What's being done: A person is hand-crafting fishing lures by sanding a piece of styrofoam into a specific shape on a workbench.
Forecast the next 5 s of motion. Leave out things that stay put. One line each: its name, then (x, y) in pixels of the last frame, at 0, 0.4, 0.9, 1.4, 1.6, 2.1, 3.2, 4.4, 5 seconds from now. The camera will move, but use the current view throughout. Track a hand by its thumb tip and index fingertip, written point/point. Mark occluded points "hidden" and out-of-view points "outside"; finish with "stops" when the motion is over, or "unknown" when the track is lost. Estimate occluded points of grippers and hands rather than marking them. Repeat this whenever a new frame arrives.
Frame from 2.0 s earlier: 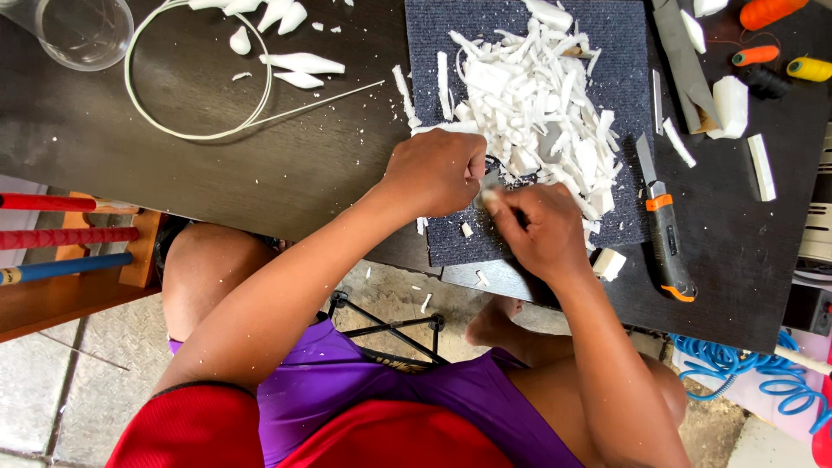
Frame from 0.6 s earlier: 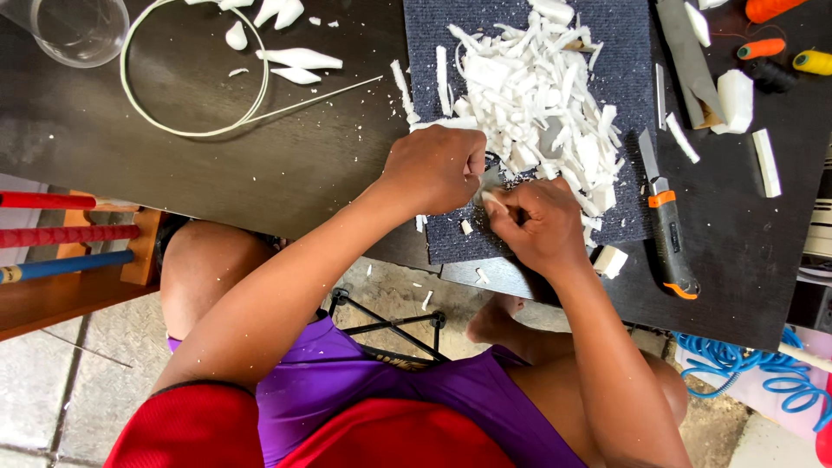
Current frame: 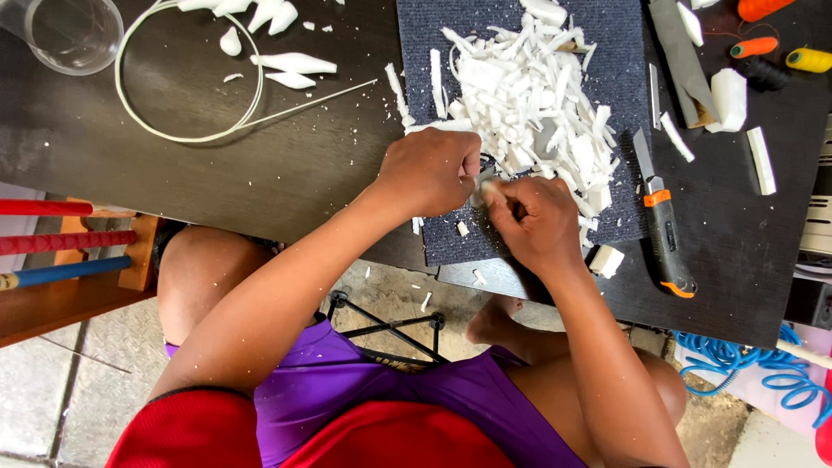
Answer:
small tapered white styrofoam lure body: (490, 190) (495, 186) (496, 189) (492, 191) (494, 188) (491, 192) (494, 206) (492, 202) (549, 175)
right hand: (492, 197)/(498, 194) (496, 190)/(496, 181) (491, 192)/(499, 190) (490, 198)/(503, 203) (491, 193)/(502, 197) (489, 198)/(498, 201) (488, 202)/(504, 215) (486, 204)/(499, 207) (570, 175)/(544, 173)

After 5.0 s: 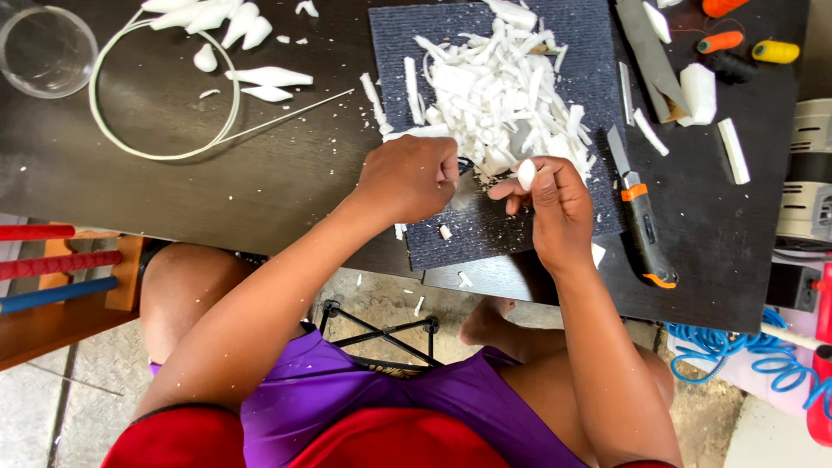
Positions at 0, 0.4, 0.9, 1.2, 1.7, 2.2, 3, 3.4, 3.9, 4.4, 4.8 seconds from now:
small tapered white styrofoam lure body: (526, 174) (550, 171) (553, 178) (552, 187) (548, 209) (506, 197) (480, 198) (479, 199) (481, 190) (478, 193) (473, 201)
right hand: (547, 173)/(523, 172) (569, 173)/(544, 167) (559, 188)/(558, 154) (559, 196)/(556, 174) (571, 212)/(564, 193) (513, 210)/(519, 185) (476, 206)/(483, 189) (477, 207)/(483, 195) (482, 197)/(490, 196) (476, 202)/(486, 200) (477, 209)/(488, 206)

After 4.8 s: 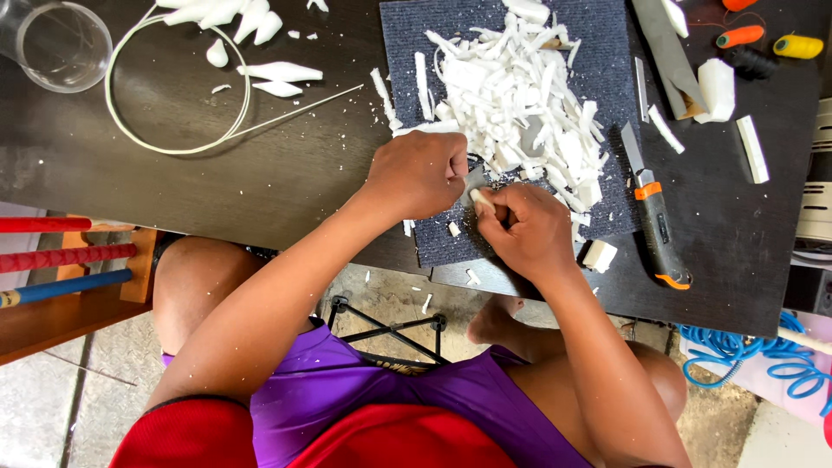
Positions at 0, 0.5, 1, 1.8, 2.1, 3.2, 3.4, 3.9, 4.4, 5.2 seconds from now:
right hand: (485, 207)/(496, 204) (473, 200)/(482, 190) (488, 190)/(492, 194) (476, 199)/(486, 207) (480, 195)/(489, 202) (475, 198)/(488, 199) (475, 200)/(486, 206) (485, 194)/(482, 186) (484, 194)/(484, 190) (479, 201)/(480, 204)

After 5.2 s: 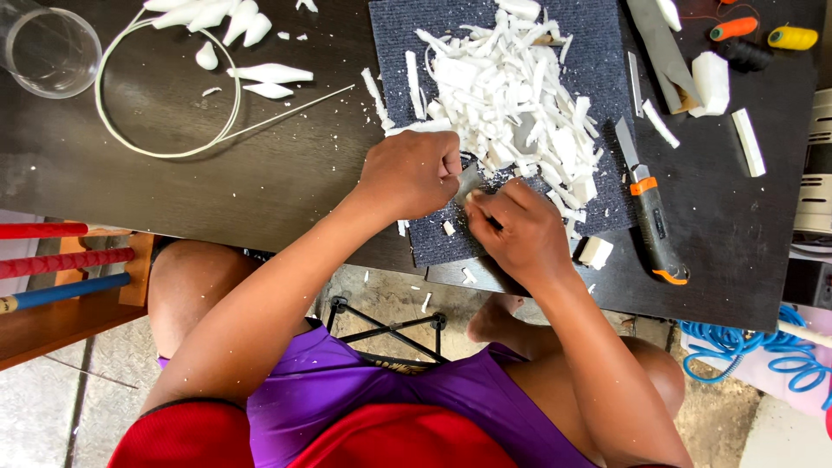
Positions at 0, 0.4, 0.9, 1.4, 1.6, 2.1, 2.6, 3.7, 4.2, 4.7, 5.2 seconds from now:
small tapered white styrofoam lure body: (472, 196) (477, 188) (491, 191) (484, 188) (482, 189) (479, 194) (481, 187) (480, 183) (478, 188) (482, 177) (473, 188)
right hand: (474, 200)/(475, 202) (480, 191)/(482, 191) (506, 182)/(496, 184) (483, 199)/(485, 174) (478, 202)/(481, 174) (473, 202)/(480, 176) (490, 184)/(483, 176) (471, 190)/(476, 176) (469, 195)/(470, 184) (479, 181)/(483, 171) (466, 193)/(475, 182)

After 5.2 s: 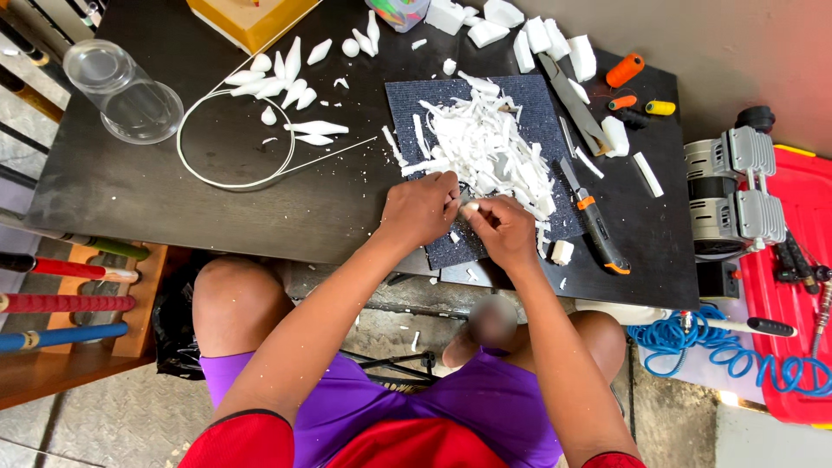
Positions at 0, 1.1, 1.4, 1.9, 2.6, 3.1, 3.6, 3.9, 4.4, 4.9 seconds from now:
right hand: (466, 212)/(472, 202) (471, 203)/(473, 195) (466, 207)/(470, 199) (468, 206)/(470, 198) (480, 214)/(490, 200) (466, 213)/(471, 204) (466, 211)/(470, 200) (466, 215)/(468, 202) (465, 216)/(465, 202) (467, 220)/(469, 213)

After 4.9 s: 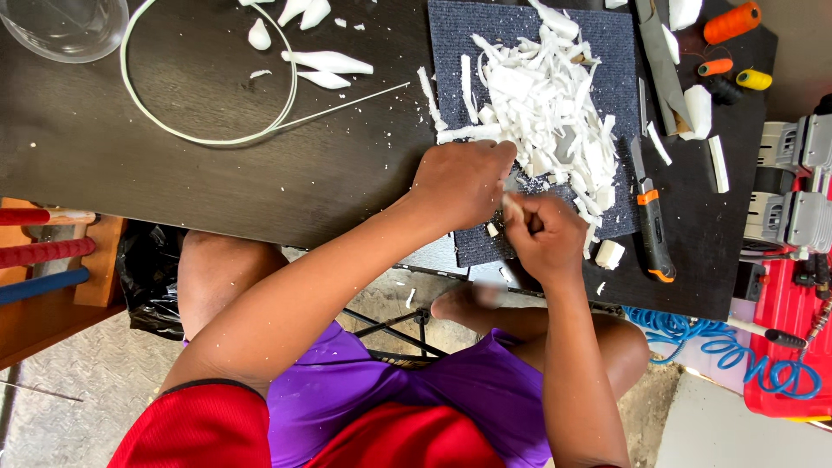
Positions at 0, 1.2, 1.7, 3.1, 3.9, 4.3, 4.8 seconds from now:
small tapered white styrofoam lure body: (510, 204) (521, 198) (508, 204) (560, 198) (559, 201) (544, 202) (537, 196)
right hand: (509, 208)/(514, 201) (519, 203)/(524, 196) (511, 210)/(516, 206) (580, 193)/(554, 189) (583, 193)/(556, 193) (565, 195)/(549, 193) (557, 195)/(550, 190)

